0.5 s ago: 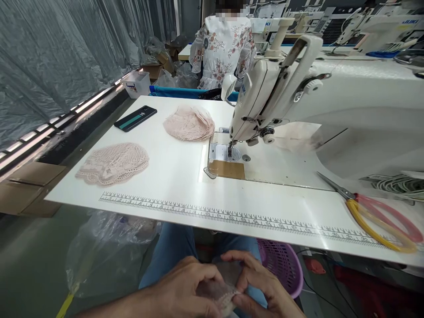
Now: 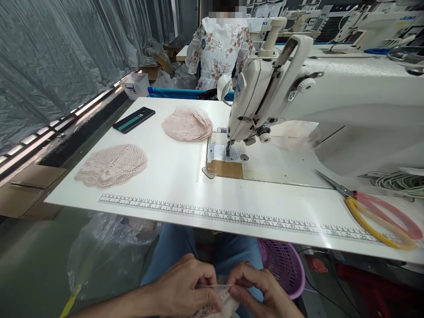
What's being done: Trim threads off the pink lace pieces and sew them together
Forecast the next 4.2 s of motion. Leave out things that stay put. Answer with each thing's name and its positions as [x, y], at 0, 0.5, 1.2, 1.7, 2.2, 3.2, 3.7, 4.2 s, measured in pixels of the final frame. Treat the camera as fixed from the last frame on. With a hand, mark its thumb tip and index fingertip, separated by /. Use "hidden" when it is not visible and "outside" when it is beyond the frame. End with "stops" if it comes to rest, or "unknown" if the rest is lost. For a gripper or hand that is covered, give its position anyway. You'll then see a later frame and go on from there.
pink lace piece: [221, 303] [219, 299] [215, 306] [214, 301] [160, 183] [174, 155] [187, 142] [178, 126]
left hand: [224, 302]/[209, 305] [219, 313]/[216, 299] [208, 311]/[212, 309] [204, 305]/[209, 304] [121, 176]/[153, 175] unknown
right hand: [228, 284]/[229, 295] [229, 290]/[223, 291] [227, 296]/[228, 302] [230, 280]/[234, 298] [176, 141]/[189, 156] [191, 134]/[195, 129] [194, 118]/[196, 121] [187, 120]/[197, 116]

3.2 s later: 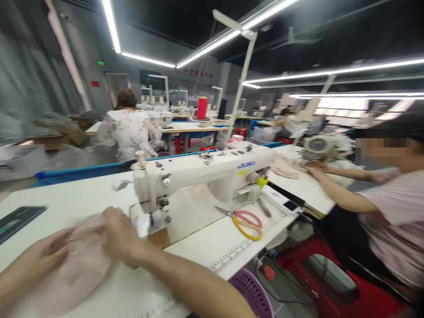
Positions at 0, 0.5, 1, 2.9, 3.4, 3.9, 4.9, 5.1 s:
pink lace piece: [78, 263] [96, 238] [89, 215] hidden hidden hidden hidden hidden
pink lace piece: hidden hidden outside hidden [109, 267] stops
pink lace piece: hidden hidden hidden [179, 236] [191, 230] stops
sheer pink mesh piece: hidden hidden hidden hidden hidden hidden [207, 196] [235, 198]
right hand: [102, 224]/[108, 216] [101, 210]/[107, 209] [99, 207]/[113, 196] [183, 223]/[181, 226] [198, 192]/[196, 192] [195, 196]/[194, 192] [212, 190]/[207, 192] [238, 187]/[233, 189]

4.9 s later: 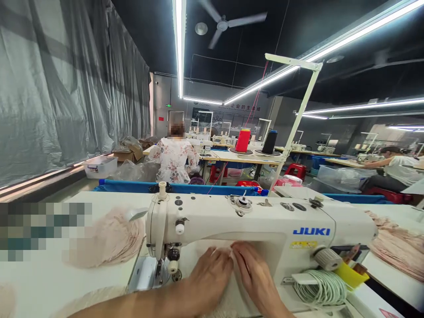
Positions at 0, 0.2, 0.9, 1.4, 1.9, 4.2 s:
sheer pink mesh piece: [232, 261] [282, 296] hidden hidden hidden hidden
left hand: [221, 281]/[229, 261] [236, 277]/[241, 261] unknown
right hand: [240, 255]/[234, 253] [288, 275]/[277, 273] unknown

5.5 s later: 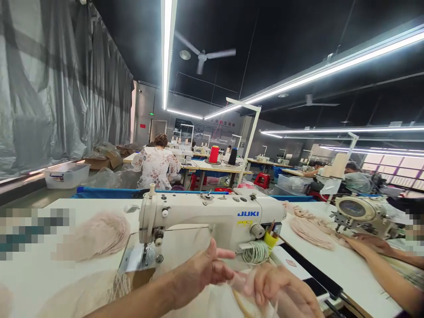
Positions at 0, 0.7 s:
sheer pink mesh piece: [242, 296] outside
left hand: [218, 243]/[234, 262] outside
right hand: [296, 301]/[270, 301] outside

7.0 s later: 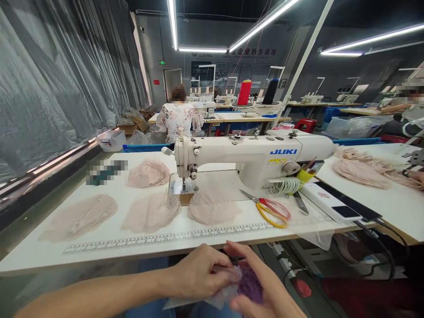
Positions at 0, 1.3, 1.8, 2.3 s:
sheer pink mesh piece: [222, 290] hidden [310, 222] [301, 223]
left hand: [234, 279]/[223, 290] [294, 248]/[289, 250] [288, 201]/[289, 210] [282, 205]/[281, 198]
right hand: [235, 297]/[231, 256] [391, 219]/[347, 215] [331, 218]/[327, 228] [322, 209]/[323, 216]

